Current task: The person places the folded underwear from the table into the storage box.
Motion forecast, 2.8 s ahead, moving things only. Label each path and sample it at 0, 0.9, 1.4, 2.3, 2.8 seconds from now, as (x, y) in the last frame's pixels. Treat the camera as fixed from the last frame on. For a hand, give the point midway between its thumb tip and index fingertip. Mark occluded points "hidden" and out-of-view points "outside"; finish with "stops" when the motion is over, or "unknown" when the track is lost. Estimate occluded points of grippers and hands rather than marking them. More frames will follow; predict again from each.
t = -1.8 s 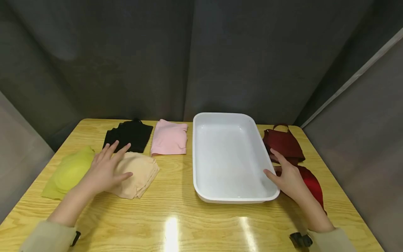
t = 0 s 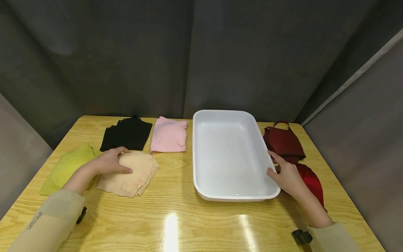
beige folded bra: (130, 174) (127, 173) (127, 169) (138, 156) (154, 148)
left hand: (140, 160) (138, 157) (138, 154) (146, 140) (160, 132)
right hand: (273, 159) (273, 159) (273, 159) (273, 159) (270, 150)

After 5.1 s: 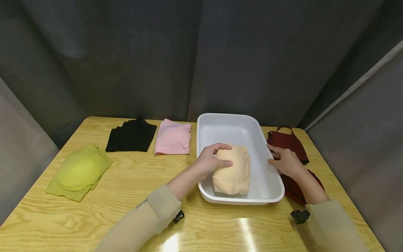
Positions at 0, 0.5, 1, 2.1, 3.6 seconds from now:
beige folded bra: (232, 170) (236, 177) stops
left hand: (237, 156) (242, 164) (238, 168) (236, 165) (195, 147)

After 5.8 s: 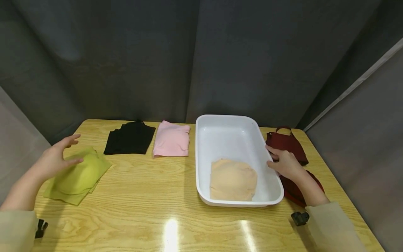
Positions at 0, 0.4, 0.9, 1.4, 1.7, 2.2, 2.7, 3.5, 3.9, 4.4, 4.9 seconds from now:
yellow-green folded bra: (77, 176) (77, 176) (77, 176) (77, 176) (79, 179) (80, 180) (78, 181) (79, 183) (81, 181) (87, 174) (98, 167)
left hand: (93, 145) (93, 153) (92, 155) (93, 157) (95, 159) (95, 160) (95, 158) (96, 159) (99, 158) (103, 153) (111, 146)

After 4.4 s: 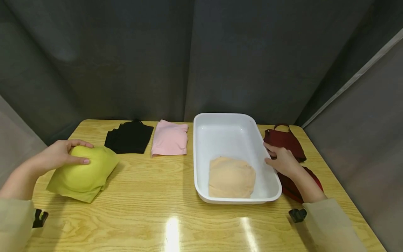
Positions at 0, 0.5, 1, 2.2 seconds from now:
yellow-green folded bra: (83, 172) (92, 164) (102, 156) (133, 143)
left hand: (101, 153) (109, 146) (115, 138) (138, 127)

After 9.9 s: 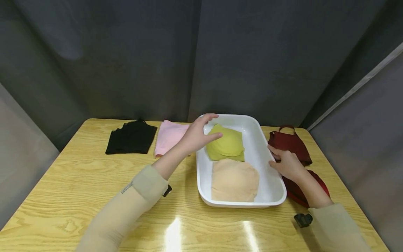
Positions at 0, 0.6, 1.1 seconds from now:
left hand: (225, 125) (219, 126) (205, 127)

